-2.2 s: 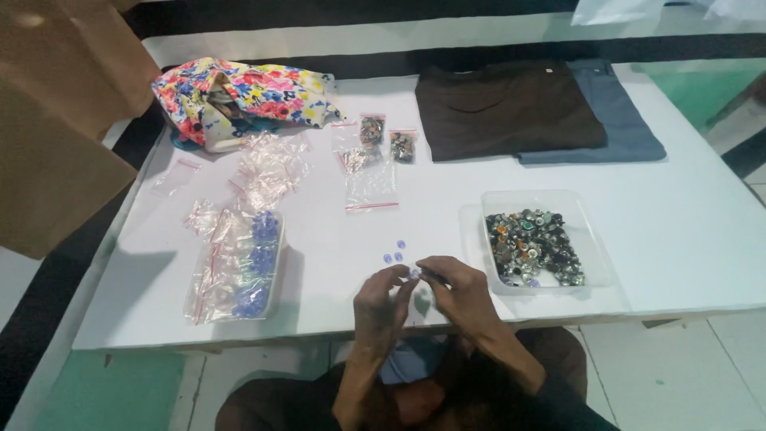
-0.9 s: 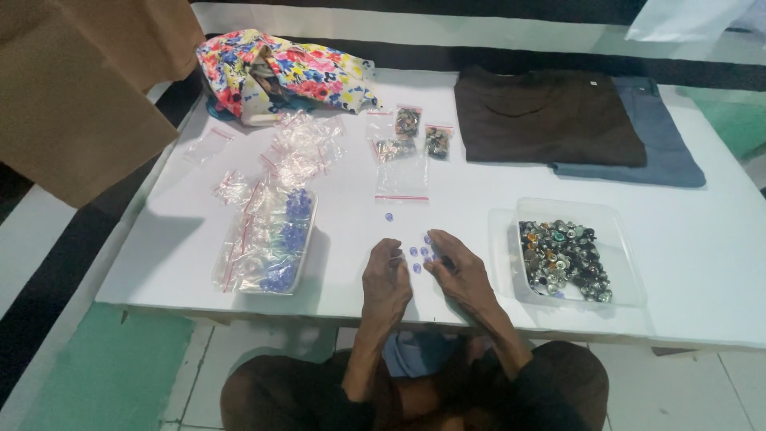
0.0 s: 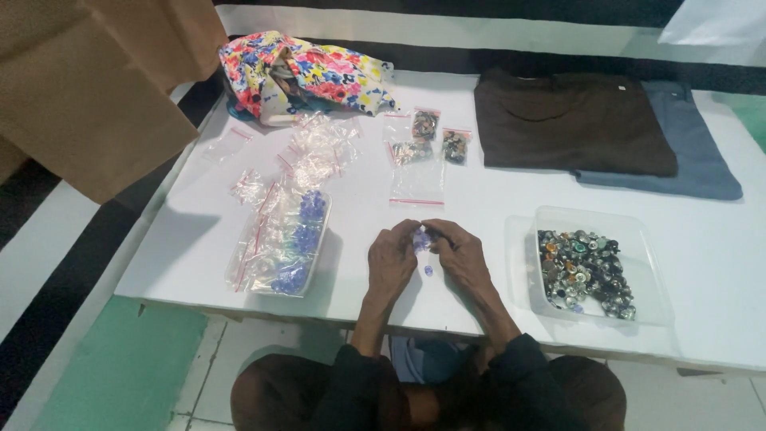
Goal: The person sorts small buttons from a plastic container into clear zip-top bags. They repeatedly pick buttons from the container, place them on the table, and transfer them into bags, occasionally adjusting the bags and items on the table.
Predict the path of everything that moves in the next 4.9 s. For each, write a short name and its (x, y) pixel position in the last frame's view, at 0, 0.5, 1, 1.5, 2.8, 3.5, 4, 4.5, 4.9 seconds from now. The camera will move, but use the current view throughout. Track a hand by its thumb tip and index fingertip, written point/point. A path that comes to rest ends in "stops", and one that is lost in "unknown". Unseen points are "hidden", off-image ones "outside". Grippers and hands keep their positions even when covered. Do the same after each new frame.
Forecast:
left hand: (405, 240)/(417, 228) (406, 241)/(418, 229) (406, 241)/(416, 231) (409, 240)/(418, 230) (421, 240)/(423, 230) (560, 275)/(561, 271) (561, 268)/(570, 260) (555, 270)/(564, 267) (560, 271)/(572, 263)
right hand: (439, 239)/(423, 222) (446, 237)/(429, 225) (429, 246)/(421, 227) (458, 225)/(442, 218) (444, 241)/(442, 232) (584, 290)/(575, 289) (574, 302)/(565, 295) (595, 263)/(579, 258) (602, 256)/(575, 235)

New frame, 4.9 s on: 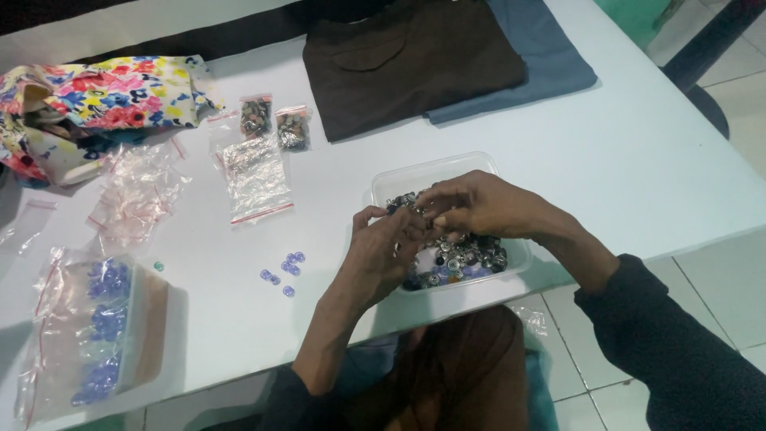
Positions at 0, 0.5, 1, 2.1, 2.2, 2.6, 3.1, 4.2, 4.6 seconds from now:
small clear zip-top bag: hidden hidden hidden hidden hidden hidden hidden (149, 179) (145, 163)
left hand: (414, 247)/(423, 234) (411, 248)/(420, 237) (425, 253)/(419, 225) (288, 329)/(243, 294) (286, 317)/(234, 281) (289, 304)/(265, 270) (206, 280)/(195, 258) (176, 235)/(116, 206) (177, 231)/(134, 196)
right hand: (439, 221)/(412, 203) (452, 251)/(446, 249) (435, 228)/(424, 230) (325, 314)/(300, 307) (308, 300)/(297, 287) (289, 283)/(284, 265) (255, 266)/(244, 249) (177, 205)/(166, 189) (161, 172)/(165, 168)

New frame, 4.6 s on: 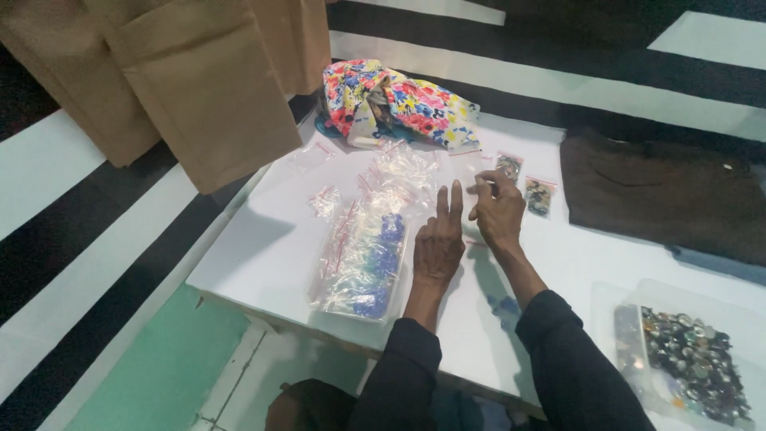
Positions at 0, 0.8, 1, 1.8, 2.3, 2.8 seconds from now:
small clear zip-top bag: (470, 166) (532, 320) (542, 352) (522, 393) stops
left hand: (448, 223)/(461, 186) (517, 304)/(514, 282) (531, 351)/(522, 321) (512, 374)/(502, 373) (524, 396)/(523, 391) (518, 411)/(514, 385)
right hand: (480, 179)/(477, 176) (560, 323)/(550, 308) (562, 334)/(551, 327) (535, 386)/(555, 363) (534, 399)/(545, 374) (551, 399)/(549, 397)

